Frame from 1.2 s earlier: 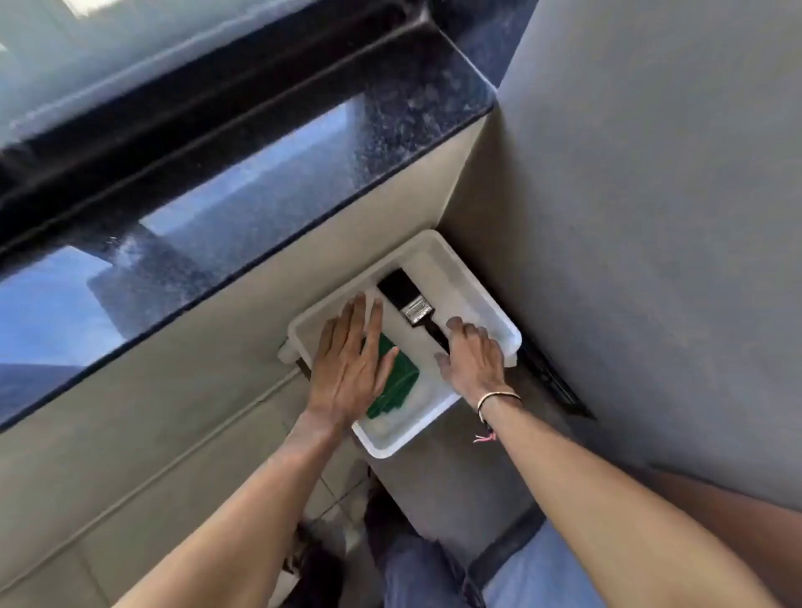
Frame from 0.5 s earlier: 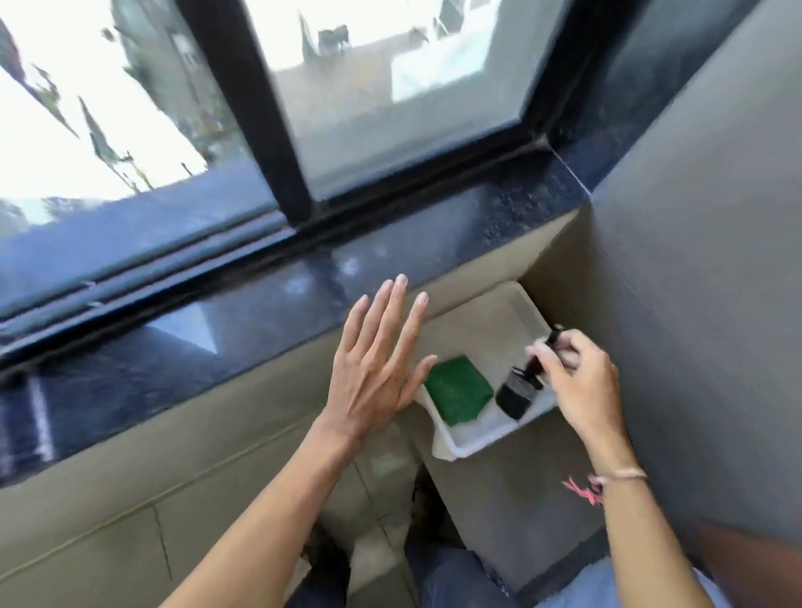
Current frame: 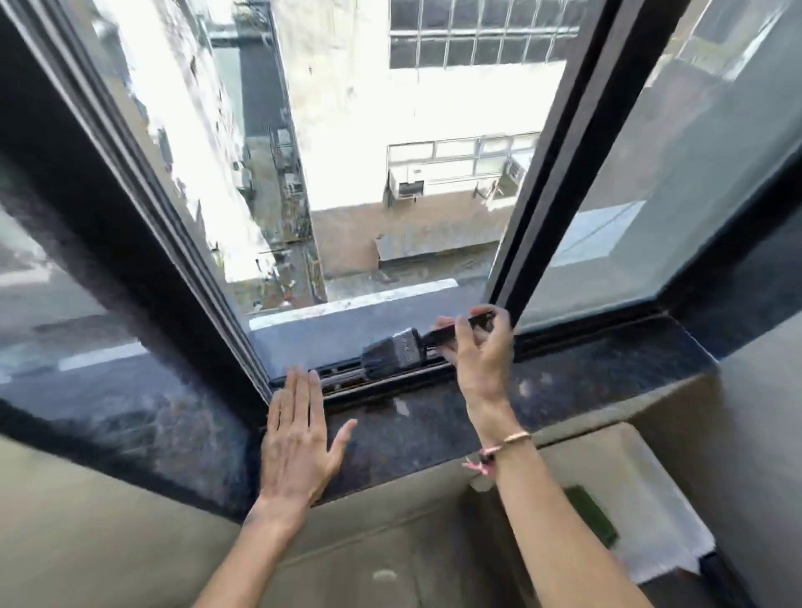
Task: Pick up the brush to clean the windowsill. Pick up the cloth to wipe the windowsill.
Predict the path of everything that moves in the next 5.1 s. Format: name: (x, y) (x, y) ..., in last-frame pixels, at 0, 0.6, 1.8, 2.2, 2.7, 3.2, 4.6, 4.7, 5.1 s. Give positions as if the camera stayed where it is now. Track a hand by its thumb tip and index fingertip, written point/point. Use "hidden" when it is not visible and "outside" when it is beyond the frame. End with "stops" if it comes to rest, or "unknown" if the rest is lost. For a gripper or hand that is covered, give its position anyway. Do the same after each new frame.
black paintbrush: (411, 347) (433, 321) (711, 427) (676, 350) stops
green cloth: (586, 516) (586, 516) (586, 516) (586, 516) (586, 516) (598, 515) (374, 352) (319, 366) (432, 347)
left hand: (350, 409)/(306, 379) (352, 417)/(312, 378) (593, 453)/(562, 396) (628, 415)/(591, 364) (610, 515)/(596, 477) (594, 518)/(575, 499) (323, 441)/(288, 394) (322, 443)/(288, 397) (324, 450)/(289, 399)
right hand: (462, 318)/(470, 314) (467, 293)/(475, 293) (730, 486)/(721, 466) (707, 383)/(706, 375) (632, 491)/(636, 480) (608, 530)/(611, 520) (347, 359)/(365, 332) (300, 380)/(310, 347) (429, 344)/(431, 324)

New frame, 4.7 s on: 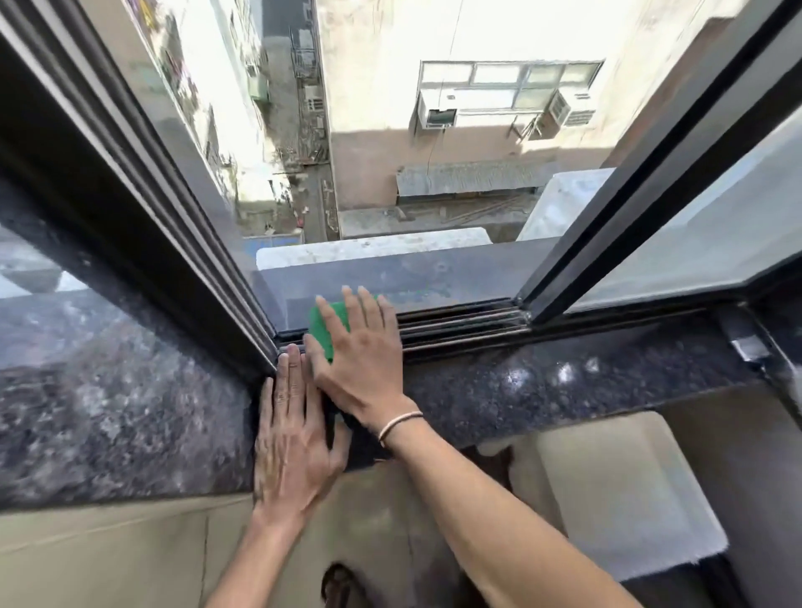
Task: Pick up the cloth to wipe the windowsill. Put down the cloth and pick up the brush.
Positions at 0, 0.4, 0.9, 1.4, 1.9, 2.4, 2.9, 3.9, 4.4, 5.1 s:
green cloth: (336, 326) (467, 316) (377, 327) (650, 359) (457, 399) (575, 379) (536, 402) (571, 451) (704, 521) (792, 515)
left hand: (334, 413)/(298, 358) (336, 420)/(300, 359) (335, 422)/(301, 360) (360, 397)/(332, 344) (350, 395)/(343, 345) (345, 390)/(347, 346) (360, 396)/(337, 343) (484, 411)/(461, 359) (657, 519)/(625, 491) (740, 409)/(732, 358)
right hand: (314, 341)/(328, 302) (465, 314)/(470, 289) (374, 324)/(382, 305) (649, 349)/(649, 337) (419, 411)/(424, 370) (550, 373)/(561, 348) (506, 428)/(507, 383) (553, 461)/(534, 409) (661, 516)/(671, 494) outside

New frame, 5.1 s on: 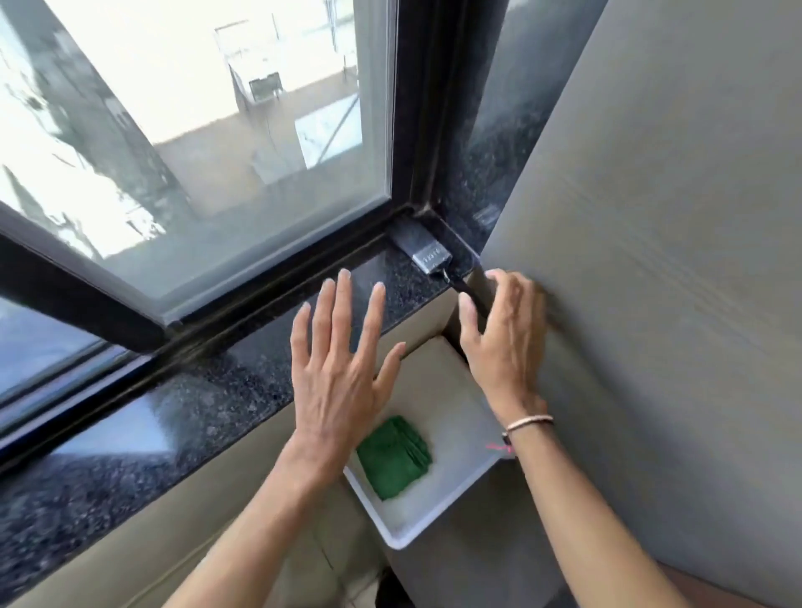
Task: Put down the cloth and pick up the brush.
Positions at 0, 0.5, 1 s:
black paintbrush: (435, 261) (462, 319) (437, 396)
left hand: (392, 338)/(366, 287) (420, 380)/(400, 328) (401, 438)/(381, 400)
right hand: (470, 293)/(492, 280) (487, 364)/(492, 345) (458, 422)/(461, 412)

